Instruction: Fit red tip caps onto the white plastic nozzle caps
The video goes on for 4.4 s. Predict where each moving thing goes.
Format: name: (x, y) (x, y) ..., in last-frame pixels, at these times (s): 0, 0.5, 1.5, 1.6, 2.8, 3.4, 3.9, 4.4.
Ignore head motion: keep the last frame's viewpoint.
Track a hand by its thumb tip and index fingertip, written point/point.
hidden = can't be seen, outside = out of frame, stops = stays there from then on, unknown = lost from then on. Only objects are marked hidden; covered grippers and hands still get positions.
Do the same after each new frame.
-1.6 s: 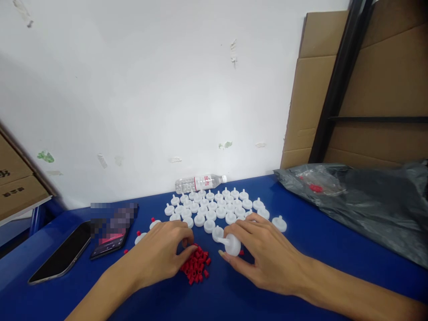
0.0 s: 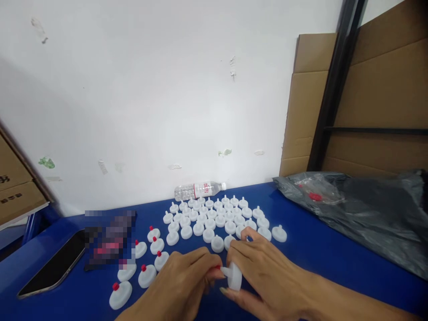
white plastic nozzle cap: (234, 276) (230, 272) hidden hidden (143, 231) stops
small red tip cap: (219, 267) hidden hidden hidden (141, 224) stops
white plastic nozzle cap: (229, 242) (229, 242) (229, 242) (229, 242) (234, 239) (225, 248) (226, 251) (224, 256)
left hand: (211, 266)/(220, 277) (217, 268)/(221, 284) (149, 214)/(148, 218) (157, 213)/(158, 216) (211, 270)/(217, 279) (207, 253)/(222, 249) (211, 250)/(218, 242) (208, 255)/(220, 258)
right hand: (227, 292)/(231, 278) (223, 288)/(228, 277) (232, 244)/(224, 244) (232, 246)/(223, 245) (232, 246)/(224, 236) (230, 260)/(218, 235) (231, 264)/(223, 242) (227, 271)/(222, 249)

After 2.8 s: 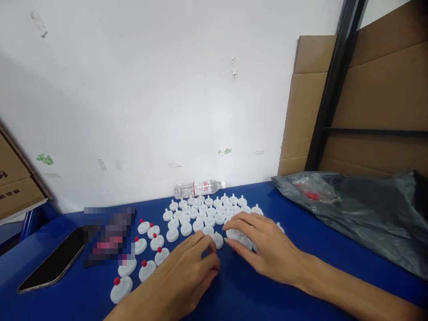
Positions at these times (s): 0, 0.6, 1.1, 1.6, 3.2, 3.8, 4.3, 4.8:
white plastic nozzle cap: (234, 235) (225, 243) (227, 246) (225, 250) (162, 227) stops
small red tip cap: hidden hidden (211, 242) (213, 247) hidden (162, 220) stops
left hand: (211, 265)/(216, 273) (208, 248)/(222, 245) (211, 246)/(218, 238) (209, 250)/(220, 253) (147, 226)/(166, 224) (197, 244)/(211, 246) (196, 244)/(206, 250) (195, 240)/(204, 248)
right hand: (231, 241)/(224, 232) (230, 255)/(218, 231) (231, 259)/(223, 237) (227, 265)/(223, 244) (239, 233)/(232, 232) (234, 246)/(235, 246) (236, 238)/(236, 242) (240, 226)/(235, 228)

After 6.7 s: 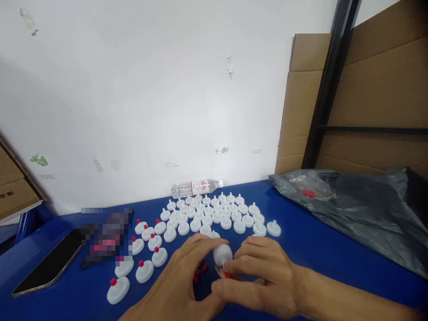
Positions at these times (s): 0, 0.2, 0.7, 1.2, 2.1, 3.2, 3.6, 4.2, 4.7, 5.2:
white plastic nozzle cap: (223, 255) (223, 256) (215, 253) (144, 199) hidden (153, 222) stops
small red tip cap: (226, 274) (225, 279) (220, 276) hidden hidden (151, 216) stops
white plastic nozzle cap: (257, 237) (257, 237) (257, 237) (257, 237) (257, 237) (255, 246) (247, 232) (231, 233) (231, 239) (224, 234)
small red tip cap: hidden hidden hidden hidden (229, 254) hidden hidden hidden (216, 238) (213, 233)
left hand: (222, 283)/(230, 253) (216, 294)/(227, 255) (215, 280)/(223, 271) (152, 204)/(145, 196) (159, 207)/(158, 215) (232, 256)/(236, 247) (230, 248)/(236, 251) (214, 237)/(223, 239) (217, 239)/(216, 252) (214, 233)/(217, 238)
right hand: (223, 282)/(214, 285) (224, 285)/(212, 295) (224, 278)/(215, 292) (245, 257)/(225, 257) (246, 204)/(242, 204) (262, 263)/(256, 246) (251, 243)/(242, 237) (231, 246)/(220, 230) (231, 253)/(217, 229) (227, 247)/(215, 218)

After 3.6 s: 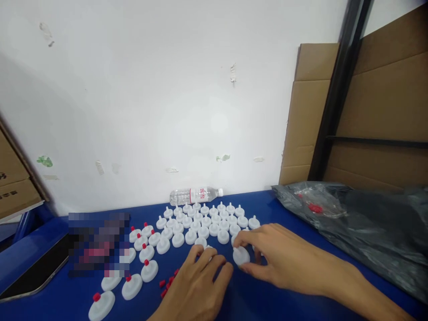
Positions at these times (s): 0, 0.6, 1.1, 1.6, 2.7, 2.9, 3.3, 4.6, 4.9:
white plastic nozzle cap: (241, 256) (225, 254) (224, 263) (217, 256) (143, 224) stops
small red tip cap: hidden hidden (209, 258) (206, 252) hidden hidden (140, 218) stops
white plastic nozzle cap: (201, 243) (201, 243) (201, 243) (201, 243) (201, 243) (201, 243) (201, 243) (223, 257) (221, 253)
small red tip cap: (196, 256) (196, 256) (196, 256) (196, 256) (196, 256) (196, 256) (196, 256) (211, 252) (209, 251)
left hand: (225, 268)/(231, 272) (208, 255)/(217, 258) (210, 258)/(209, 273) (207, 251)/(210, 256) (143, 212)/(144, 218) (151, 207)/(154, 209) (192, 246)/(197, 255) (208, 254)/(216, 256) (209, 253)/(216, 256)
right hand: (249, 265)/(238, 256) (226, 267)/(215, 246) (225, 276)/(211, 246) (221, 268)/(210, 234) (228, 253)/(215, 247) (220, 278)/(205, 252) (220, 278)/(203, 255) (225, 265)/(216, 267) (224, 265)/(222, 257)

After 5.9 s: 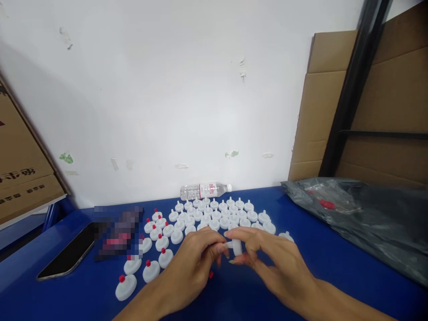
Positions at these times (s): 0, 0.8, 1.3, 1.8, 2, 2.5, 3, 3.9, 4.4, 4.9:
white plastic nozzle cap: (236, 247) (145, 248) (150, 256) stops
white plastic nozzle cap: (212, 237) (212, 237) (212, 237) (212, 237) (212, 237) (217, 238) (234, 231) (240, 238) (239, 258) (236, 245)
small red tip cap: hidden hidden hidden hidden hidden hidden hidden (217, 234) (227, 248) (221, 241)
left hand: (224, 242)/(223, 267) (145, 244)/(138, 250) (160, 236)/(145, 245) (211, 241)/(216, 241) (208, 234)/(216, 224) (215, 231)/(215, 236) (213, 270)/(214, 264) (216, 234)/(221, 231) (225, 248)/(233, 256) (223, 241)/(230, 234)
right hand: (243, 251)/(248, 265) (243, 235)/(235, 231) (242, 238)/(233, 238) (239, 245)/(228, 244) (238, 248)/(227, 248) (234, 260)/(215, 249) (236, 251)/(222, 246) (239, 248)/(232, 236) (243, 270)/(233, 259) (238, 258)/(230, 238)

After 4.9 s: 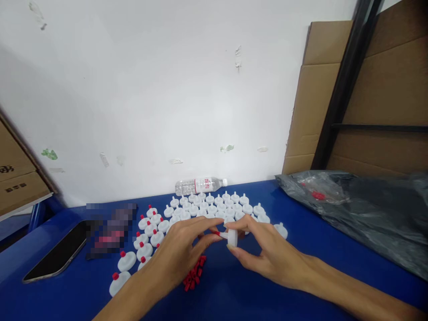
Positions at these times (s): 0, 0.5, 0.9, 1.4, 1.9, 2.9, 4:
white plastic nozzle cap: (231, 237) (228, 244) (166, 192) (160, 204) (161, 207) stops
small red tip cap: (217, 234) (179, 208) (156, 193) (150, 203) hidden hidden hidden
left hand: (219, 234)/(226, 227) (221, 236)/(216, 254) (160, 194)/(159, 200) (154, 204)/(154, 205) (158, 203)/(157, 208) (157, 203)/(159, 205) (167, 203)/(169, 204)
right hand: (233, 250)/(226, 231) (230, 258)/(222, 239) (234, 247)/(216, 233) (235, 253)/(219, 253) (235, 254)/(223, 259) (237, 255)/(225, 261) (238, 249)/(226, 254)

